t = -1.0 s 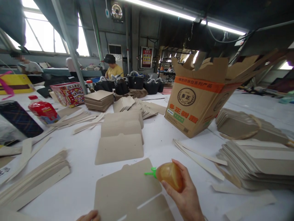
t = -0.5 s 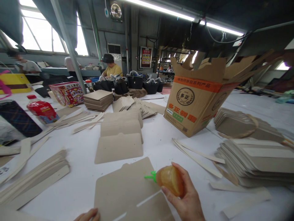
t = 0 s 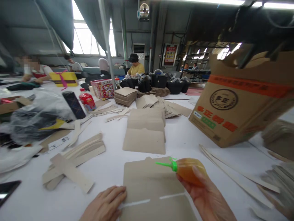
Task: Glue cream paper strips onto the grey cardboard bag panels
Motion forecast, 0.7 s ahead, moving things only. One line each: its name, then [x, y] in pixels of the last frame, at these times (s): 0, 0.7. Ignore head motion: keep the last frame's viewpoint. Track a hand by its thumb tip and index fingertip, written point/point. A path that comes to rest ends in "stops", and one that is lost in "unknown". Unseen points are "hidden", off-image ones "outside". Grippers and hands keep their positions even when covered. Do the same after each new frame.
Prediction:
amber glue bottle with green nozzle: [187, 171] [151, 176]
right hand: [194, 167]/[188, 161] [146, 181]/[156, 162]

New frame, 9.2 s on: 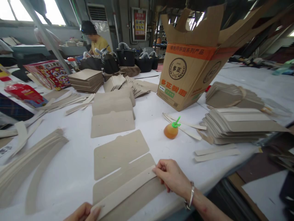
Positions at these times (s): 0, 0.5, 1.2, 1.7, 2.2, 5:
wide cream paper strip: [126, 191] [125, 190] [127, 188] [128, 188] [128, 187] [144, 171]
wide cream paper strip: [38, 172] [38, 172] [38, 172] [38, 172] [38, 172] [119, 162]
right hand: [153, 168]/[158, 176] [154, 168]/[158, 176] [151, 169]/[158, 178] [150, 170]/[158, 179] [150, 171]/[158, 179] [141, 144]/[145, 149]

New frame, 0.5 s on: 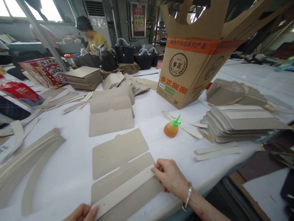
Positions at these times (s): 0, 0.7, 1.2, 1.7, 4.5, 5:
wide cream paper strip: [124, 191] [126, 188] [126, 188] [127, 188] [143, 171] [143, 171]
wide cream paper strip: [36, 170] [36, 170] [36, 170] [36, 170] [117, 161] [118, 152]
right hand: [153, 167]/[157, 176] [151, 168]/[157, 178] [150, 170]/[157, 179] [150, 170]/[157, 178] [140, 144]/[144, 148] [140, 139]/[142, 141]

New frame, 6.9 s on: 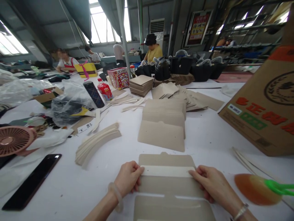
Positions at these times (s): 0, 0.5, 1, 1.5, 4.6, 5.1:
right hand: [191, 170]/[198, 182] [190, 170]/[198, 181] [191, 171]/[196, 178] [194, 172]/[197, 179] outside/[226, 206] outside

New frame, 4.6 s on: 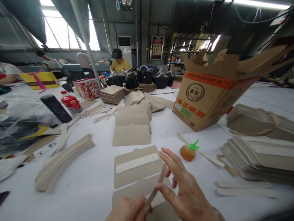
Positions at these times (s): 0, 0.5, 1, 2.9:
narrow cream paper strip: [156, 187] [143, 203] [141, 187] [141, 185]
right hand: [160, 187]/[158, 160] [167, 187]/[170, 191] [163, 174]/[169, 182] [164, 176]/[169, 183]

